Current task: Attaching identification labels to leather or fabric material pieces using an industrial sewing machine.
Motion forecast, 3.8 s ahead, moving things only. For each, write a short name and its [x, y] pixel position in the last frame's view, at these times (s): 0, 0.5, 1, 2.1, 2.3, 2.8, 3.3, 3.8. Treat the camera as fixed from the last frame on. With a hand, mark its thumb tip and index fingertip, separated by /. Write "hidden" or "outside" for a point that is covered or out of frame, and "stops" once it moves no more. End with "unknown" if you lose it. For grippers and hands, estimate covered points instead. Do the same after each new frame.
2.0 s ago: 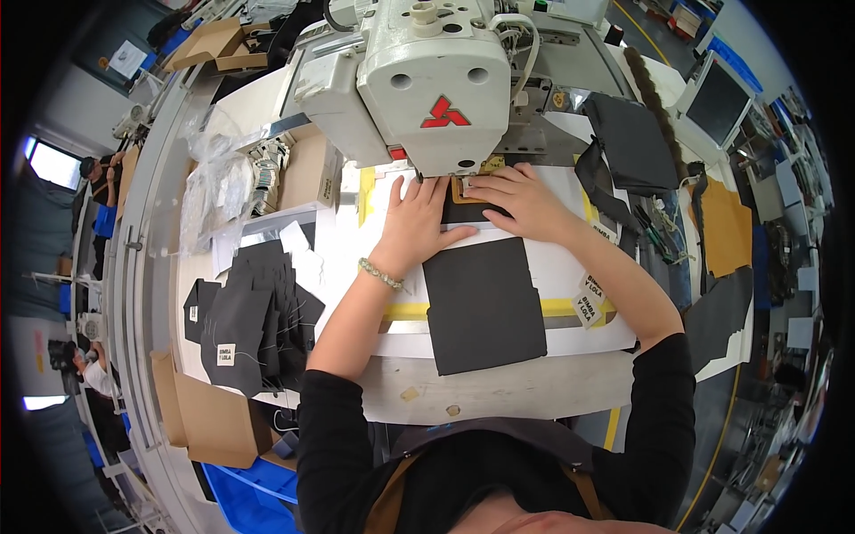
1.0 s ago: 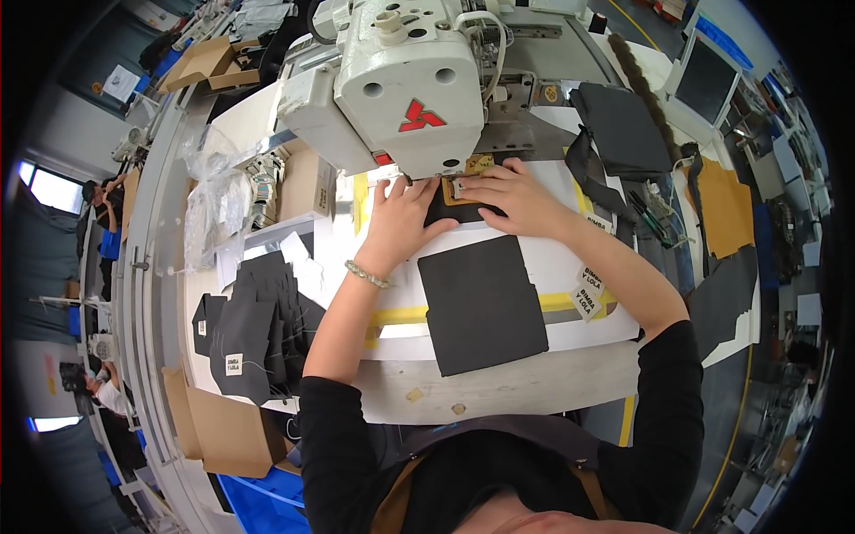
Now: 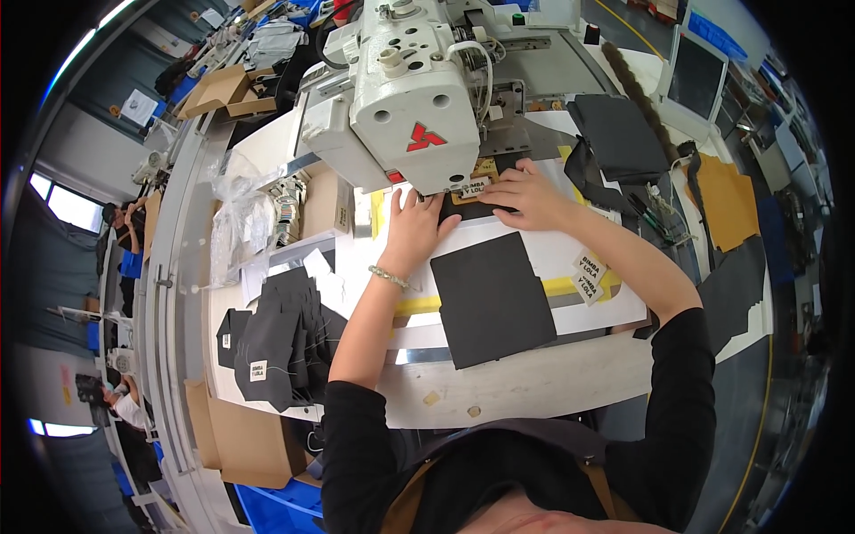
black fabric piece: [470, 203] [457, 211] [457, 214] [461, 222] [459, 221] [455, 213] [453, 207] [454, 205]
cream Bimba Y Lola label: [474, 187] [455, 201] [453, 204] [460, 205] [460, 205] [458, 201] [455, 197] [452, 196]
left hand: [457, 217]/[439, 189] [436, 231]/[411, 198] [441, 233]/[442, 214] [447, 226]/[455, 213] [447, 226]/[457, 213] [443, 220]/[456, 208] [437, 214]/[452, 202] [420, 222]/[421, 208]
right hand: [497, 212]/[487, 199] [495, 240]/[482, 222] [489, 241]/[480, 222] [487, 245]/[482, 222] [485, 244]/[479, 221] [487, 231]/[485, 216] [483, 213]/[488, 206] [486, 211]/[491, 205]

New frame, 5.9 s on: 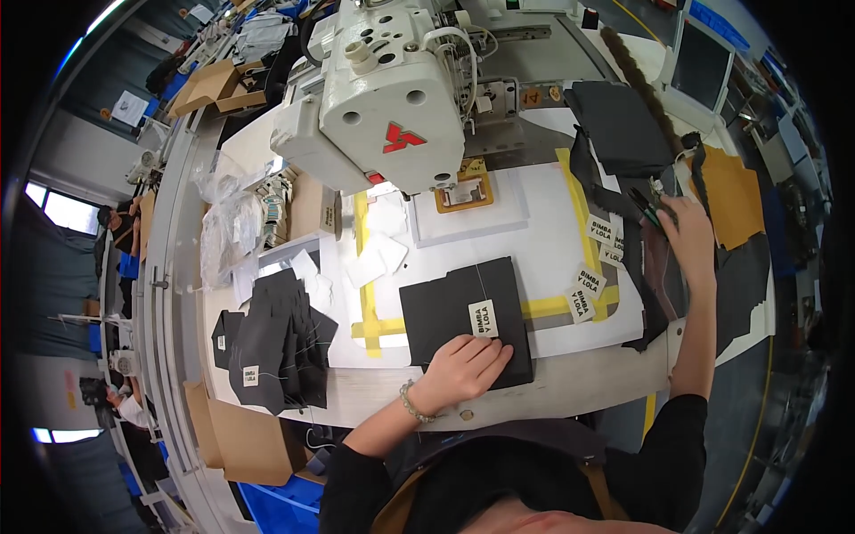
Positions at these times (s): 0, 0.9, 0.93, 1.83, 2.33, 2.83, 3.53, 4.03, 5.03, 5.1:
black fabric piece: [484, 318] [490, 318] [489, 318] [482, 312] [480, 302] [378, 290] [261, 358] stops
cream Bimba Y Lola label: [482, 319] [486, 318] [486, 318] [476, 317] hidden hidden [253, 369] stops
black thread snips: [647, 206] [541, 205] [534, 212] [497, 240] [480, 246] [583, 203] [656, 208] [656, 225] [641, 235] [641, 235]
small white backing sheet: [365, 268] [365, 268] [365, 268] [365, 268] [365, 268] [365, 268] [365, 268] [371, 261] [479, 235] [488, 232]
left hand: [493, 360]/[506, 347] [493, 361]/[510, 344] [492, 361]/[510, 344] [464, 354]/[478, 343] [442, 340]/[444, 333] [330, 307]/[322, 312] [214, 383]/[209, 377] [366, 269]/[356, 254] [464, 233]/[465, 229] [473, 232]/[473, 228]
right hand: [666, 209]/[669, 194] [557, 203]/[549, 202] [544, 214]/[538, 207] [514, 244]/[501, 231] [490, 249]/[483, 236] [584, 210]/[584, 189] [655, 213]/[661, 196] [655, 225]/[659, 212] [493, 243]/[495, 231] [488, 242]/[494, 234]

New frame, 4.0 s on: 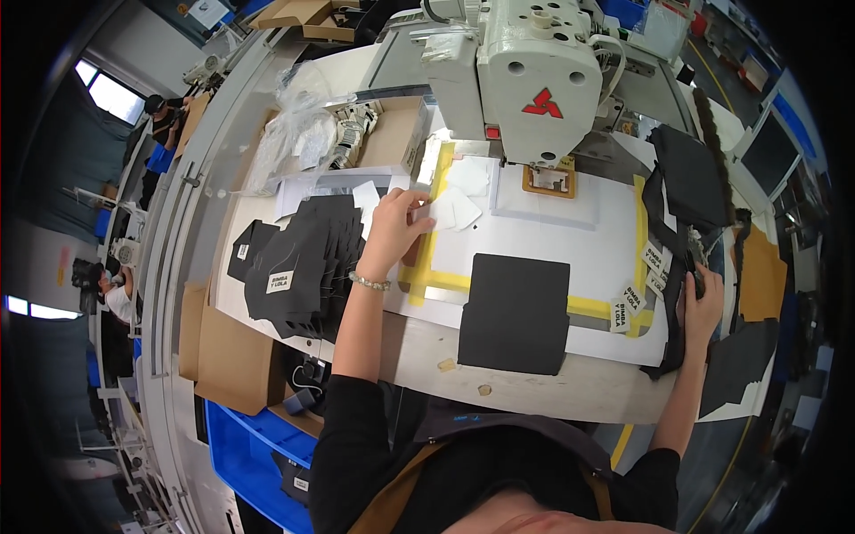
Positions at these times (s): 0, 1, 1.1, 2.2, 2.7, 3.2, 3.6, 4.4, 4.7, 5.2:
small white backing sheet: [438, 214] [555, 222] [561, 223] [545, 212] [550, 202] [548, 191] [548, 189] [547, 187] [547, 184] [545, 180]
left hand: [429, 220]/[424, 202] [540, 216]/[543, 213] [548, 218]/[550, 214] [530, 233]/[523, 207] [545, 242]/[544, 213] [547, 252]/[556, 214] [547, 253]/[551, 209] [545, 247]/[550, 217] [556, 244]/[555, 196] [555, 246]/[556, 193]
right hand: [694, 275]/[700, 265] [563, 234]/[567, 225] [557, 232]/[563, 227] [565, 251]/[568, 213] [565, 234]/[577, 197] [561, 237]/[557, 205] stops

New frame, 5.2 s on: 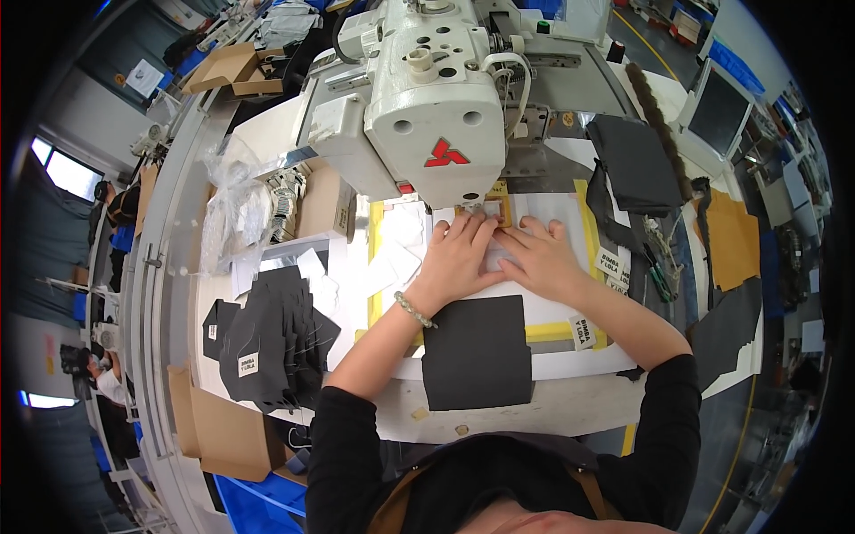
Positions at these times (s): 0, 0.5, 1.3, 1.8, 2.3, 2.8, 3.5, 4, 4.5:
black fabric piece: [477, 352] [477, 352] [480, 358] [480, 356] [480, 355] [479, 355] [485, 368] [577, 250] [564, 251]
left hand: [505, 273]/[494, 221] [490, 269]/[490, 228] [485, 323]/[502, 297] [484, 323]/[499, 294] [484, 323]/[500, 291] [484, 322]/[501, 295] [480, 330]/[486, 327] [563, 307]/[583, 255] [511, 284]/[519, 280]
right hand: [502, 264]/[501, 235] [518, 266]/[508, 239] [528, 339]/[522, 314] [531, 337]/[527, 308] [530, 337]/[524, 308] [528, 338]/[519, 312] [549, 356]/[533, 345] [582, 281]/[588, 227] [579, 286]/[596, 224]

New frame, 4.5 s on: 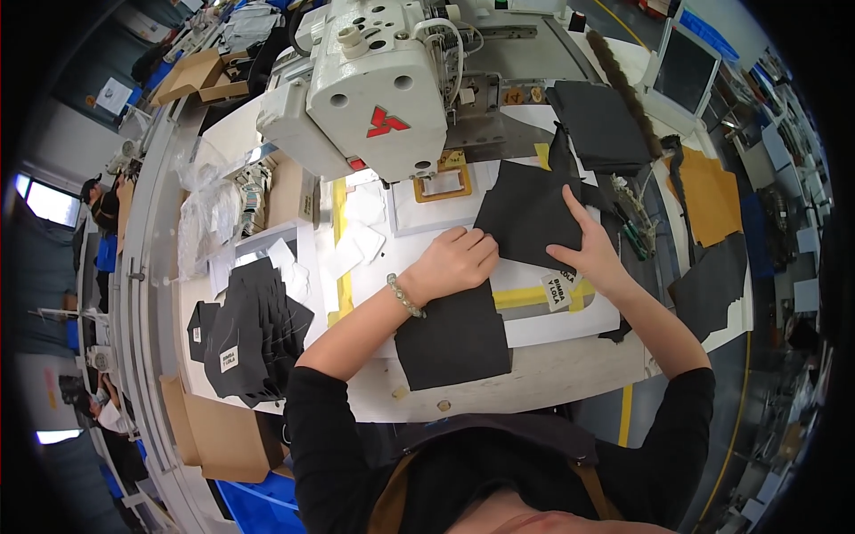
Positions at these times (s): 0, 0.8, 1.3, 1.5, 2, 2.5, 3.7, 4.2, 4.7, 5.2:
black fabric piece: [530, 215] [515, 209] [503, 194] [459, 186] [437, 188] stops
left hand: [480, 254]/[487, 249] [467, 255]/[479, 243] [455, 234]/[465, 222] [429, 229]/[435, 215] [410, 234]/[418, 215] [410, 236]/[419, 216] [410, 239]/[400, 222] [410, 243]/[402, 235] [407, 244]/[402, 237] [405, 243]/[407, 232]
right hand: [550, 249]/[562, 187] [546, 253]/[554, 188] [533, 225]/[542, 165] [506, 202]/[506, 153] [499, 225]/[486, 215] [501, 232]/[490, 224] [515, 221]/[507, 211] [516, 223]/[511, 214] [515, 225]/[507, 215] [511, 233]/[499, 213]

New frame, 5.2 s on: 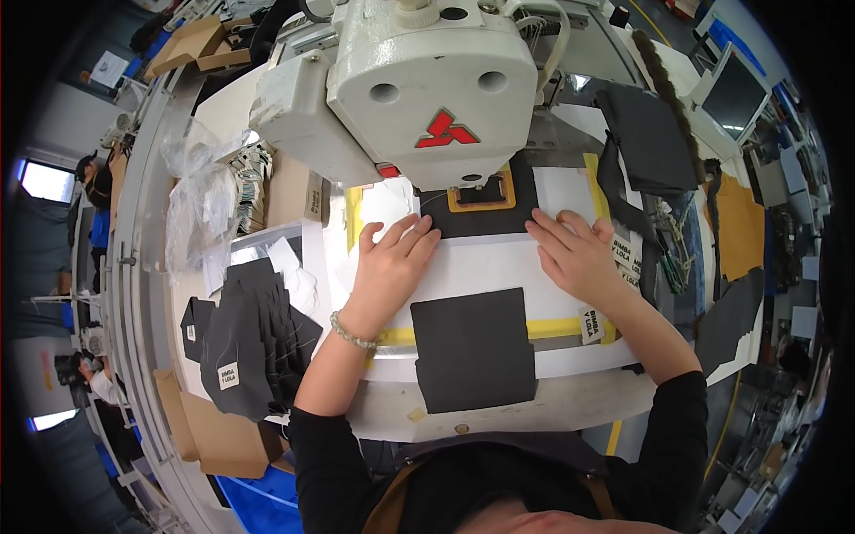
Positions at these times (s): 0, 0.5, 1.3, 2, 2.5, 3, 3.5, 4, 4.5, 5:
cream Bimba Y Lola label: [602, 299] [602, 299] [602, 299] [602, 299] [597, 294] [506, 224] [472, 193] stops
left hand: [428, 249]/[432, 236] [416, 251]/[433, 230] [424, 247]/[433, 231] [429, 239]/[432, 228] [434, 247]/[438, 222] [489, 237]/[500, 227] [462, 213]/[471, 202] [461, 221]/[470, 207] [475, 239]/[479, 212] [477, 242]/[478, 212]
right hand: [546, 248]/[537, 226] [546, 247]/[536, 227] [544, 245]/[535, 223] [595, 324]/[604, 298] [602, 302]/[602, 300] [508, 236]/[512, 219] [493, 208]/[488, 199] [498, 212]/[487, 202] [497, 215]/[488, 205] [504, 214]/[500, 202]

